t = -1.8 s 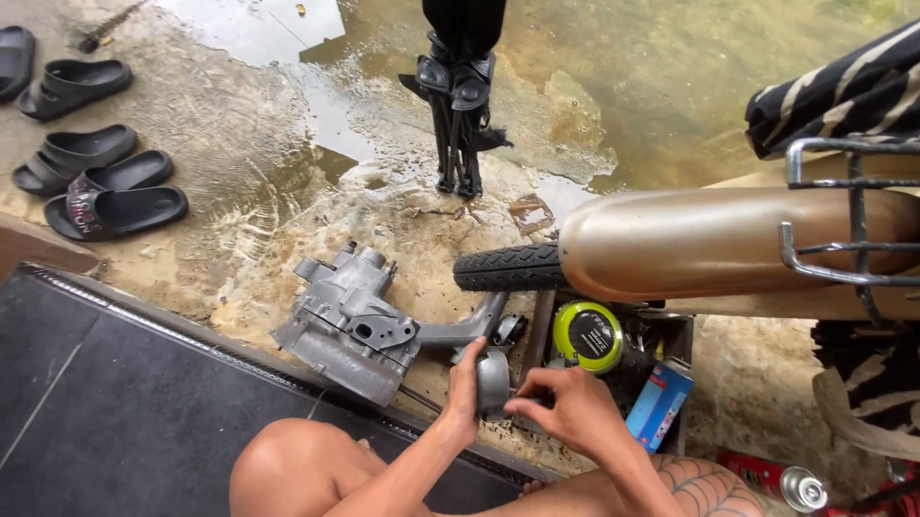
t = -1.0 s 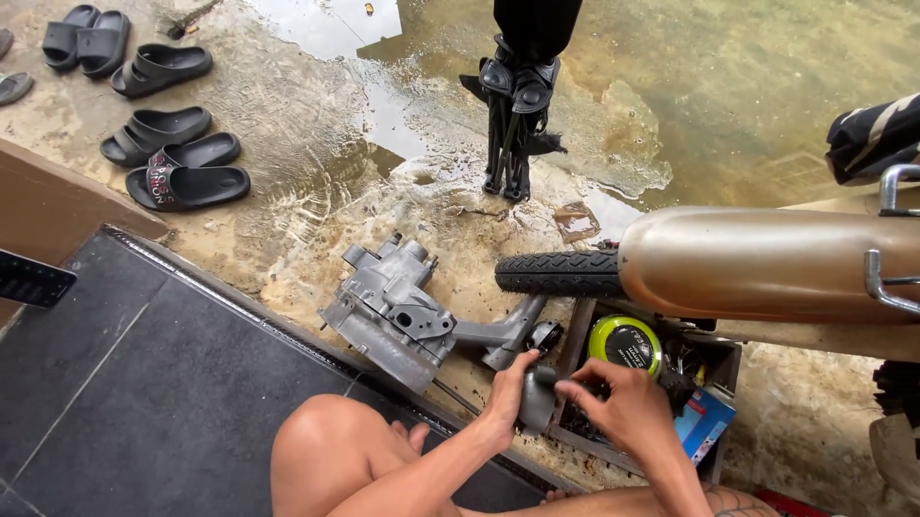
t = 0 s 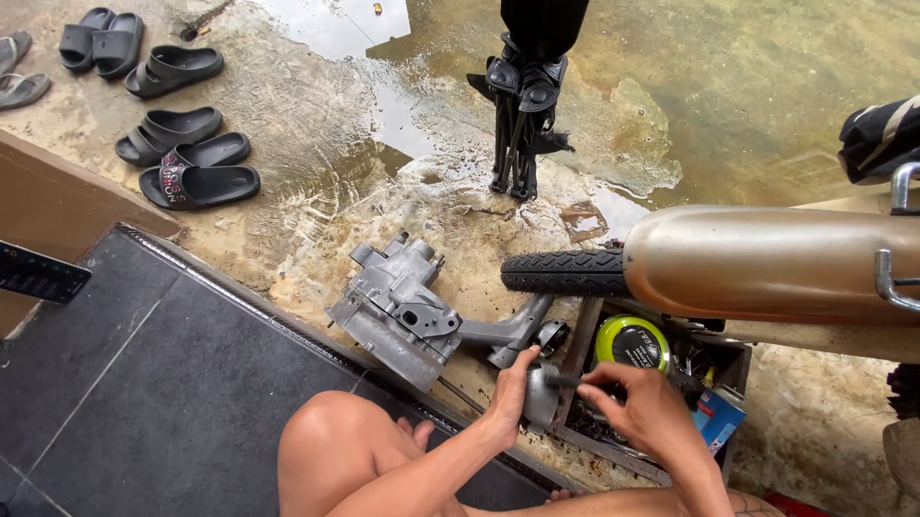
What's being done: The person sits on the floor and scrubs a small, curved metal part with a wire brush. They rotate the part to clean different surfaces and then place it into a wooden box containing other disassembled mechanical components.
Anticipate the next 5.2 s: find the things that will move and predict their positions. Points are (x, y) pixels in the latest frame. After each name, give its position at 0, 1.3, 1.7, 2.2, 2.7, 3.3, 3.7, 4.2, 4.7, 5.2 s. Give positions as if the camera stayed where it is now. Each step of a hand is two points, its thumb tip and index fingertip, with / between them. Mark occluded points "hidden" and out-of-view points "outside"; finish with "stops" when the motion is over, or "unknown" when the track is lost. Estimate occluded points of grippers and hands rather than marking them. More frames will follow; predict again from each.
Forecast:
small curved gray metal cover: (540, 393) (546, 410) (549, 417) (549, 410) (549, 417) (542, 447) (535, 446) (534, 444) (534, 435) (530, 434)
small dark wire brush: (566, 381) (571, 390) (571, 391) (577, 381) (562, 381) (559, 396) (566, 435) (552, 423) (544, 440) (540, 455)
left hand: (537, 347)/(536, 360) (537, 355)/(563, 396) (541, 361)/(564, 402) (540, 355)/(562, 394) (540, 354)/(571, 394) (568, 412)/(557, 423) (531, 407)/(546, 430) (531, 401)/(544, 425) (525, 401)/(537, 425) (517, 403)/(522, 411)
right hand: (573, 402)/(579, 402) (581, 408)/(586, 410) (581, 405)/(590, 411) (585, 397)/(590, 403) (577, 392)/(577, 396) (569, 408)/(572, 406) (572, 442)/(577, 447) (556, 437)/(560, 437) (549, 445)/(560, 452) (545, 451)/(549, 450)

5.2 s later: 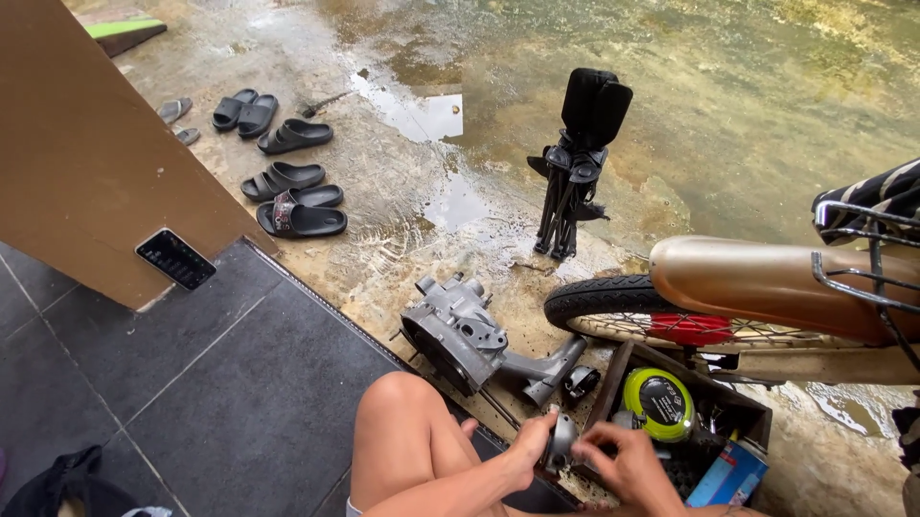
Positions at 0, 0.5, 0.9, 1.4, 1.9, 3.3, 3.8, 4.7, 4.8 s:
small dark wire brush: (574, 449) (570, 454) (577, 423) (581, 421) (576, 421) (572, 440) (574, 430) (569, 454) (572, 434)
right hand: (578, 444)/(581, 447) (575, 445)/(578, 448) (581, 434)/(588, 438) (582, 423)/(586, 429) (578, 423)/(585, 431) (572, 436)/(576, 443) stops

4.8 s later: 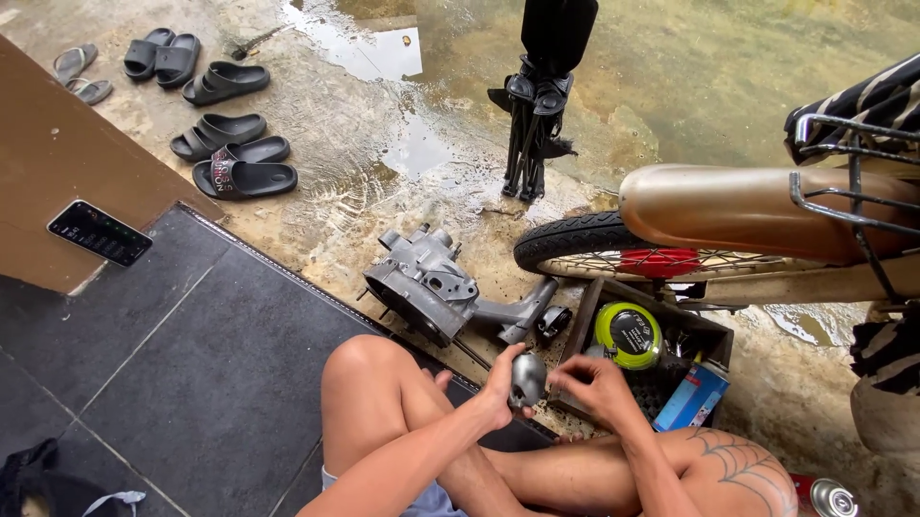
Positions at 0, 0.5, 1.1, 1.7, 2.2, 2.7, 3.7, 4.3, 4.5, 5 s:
left hand: (525, 343)/(535, 375) (518, 338)/(532, 369) (517, 335)/(532, 367) (508, 335)/(526, 360) (502, 337)/(522, 357) (502, 336)/(526, 355) (519, 339)/(537, 364) (530, 351)/(529, 368) (530, 355)/(539, 369) (534, 361)/(535, 377)
right hand: (545, 383)/(549, 388) (546, 378)/(550, 382) (542, 382)/(547, 385) (536, 386)/(540, 379) (533, 385)/(538, 379) (533, 384)/(536, 381) (540, 385)/(543, 386) (553, 368)/(559, 379) (557, 372)/(561, 382) (561, 370)/(567, 381)

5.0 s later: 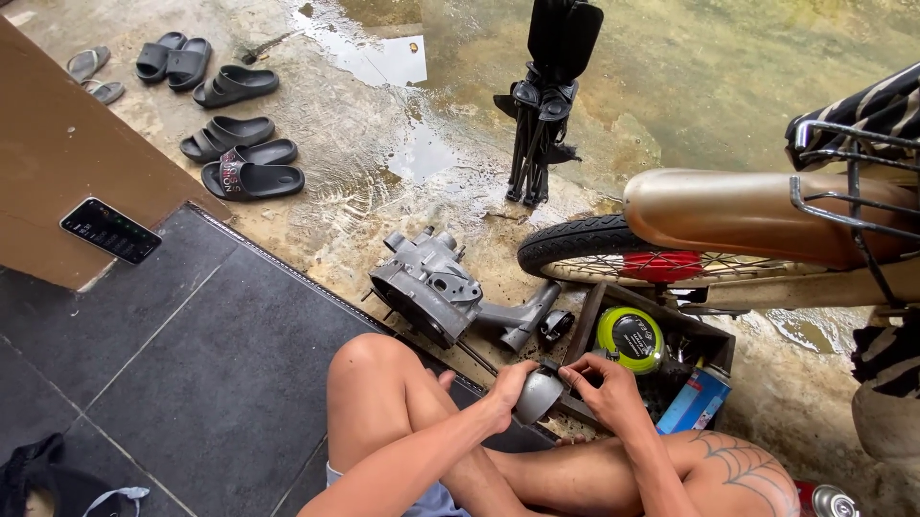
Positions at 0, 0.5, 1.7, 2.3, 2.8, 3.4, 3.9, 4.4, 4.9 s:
small dark wire brush: (553, 368) (562, 370) (573, 354) (559, 373) (553, 379) (562, 369) (561, 367) (562, 367) (554, 376)
right hand: (561, 370)/(568, 382) (570, 371)/(578, 385) (581, 356)/(583, 367) (568, 375)/(575, 391) (561, 381)/(567, 394) (569, 371)/(576, 387) (573, 365)/(572, 377) (572, 367)/(572, 379) (564, 377)/(561, 384)

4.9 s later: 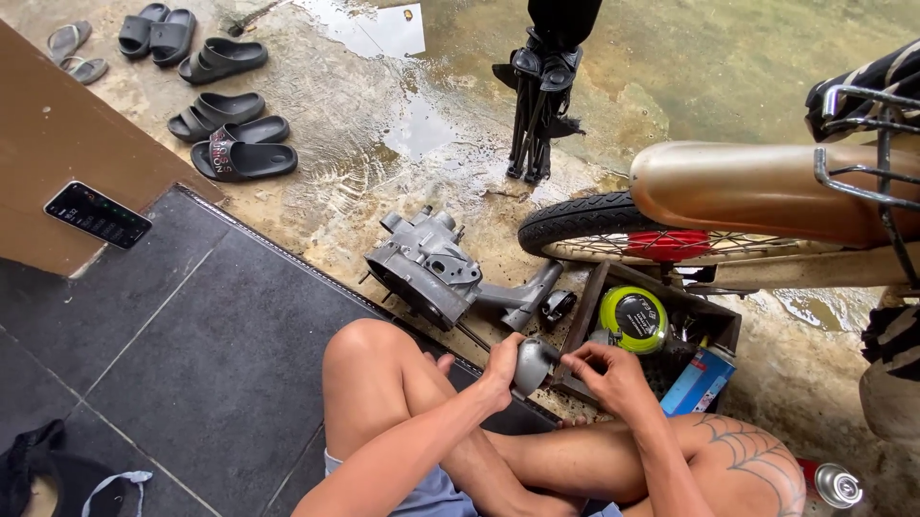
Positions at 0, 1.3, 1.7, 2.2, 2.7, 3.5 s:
small dark wire brush: (555, 358) (547, 358) (547, 361) (547, 349) (540, 367) (537, 373)
left hand: (531, 334)/(534, 350) (516, 331)/(522, 347) stops
right hand: (564, 359)/(562, 366) (552, 358)/(554, 366) (550, 363)/(553, 367) (550, 356)/(553, 364) (543, 365)/(547, 373) (542, 370)/(551, 377)

